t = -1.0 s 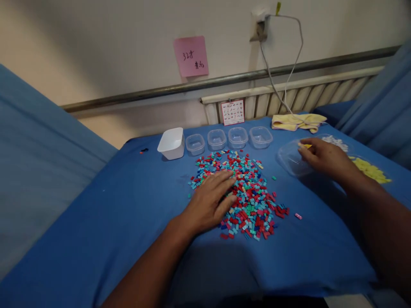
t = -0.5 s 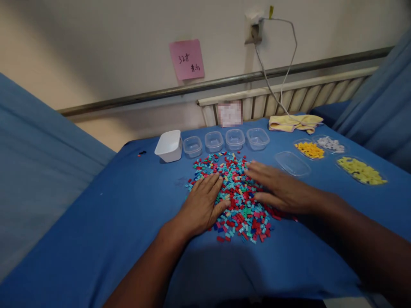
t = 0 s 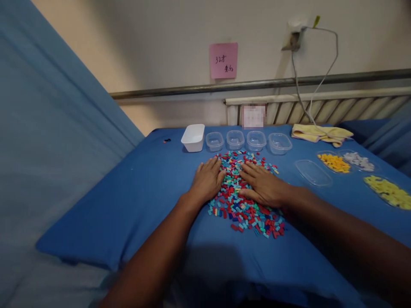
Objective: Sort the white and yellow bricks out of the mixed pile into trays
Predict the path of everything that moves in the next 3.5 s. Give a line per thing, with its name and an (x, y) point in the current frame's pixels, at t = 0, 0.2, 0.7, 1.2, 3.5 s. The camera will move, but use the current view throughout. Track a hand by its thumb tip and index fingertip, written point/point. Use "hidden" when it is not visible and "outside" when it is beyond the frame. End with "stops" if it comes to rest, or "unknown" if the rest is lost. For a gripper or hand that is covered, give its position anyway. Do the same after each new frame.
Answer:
pile of mixed colored bricks: (243, 192) (239, 193) (242, 194) (238, 194) (281, 220)
left hand: (225, 172)/(222, 162) (217, 170)/(213, 159) (238, 177)/(239, 163) (215, 161)/(217, 156) outside
right hand: (239, 193)/(237, 173) (244, 187)/(241, 171) (271, 219)/(266, 189) (225, 183)/(223, 170) (280, 184)/(269, 179)

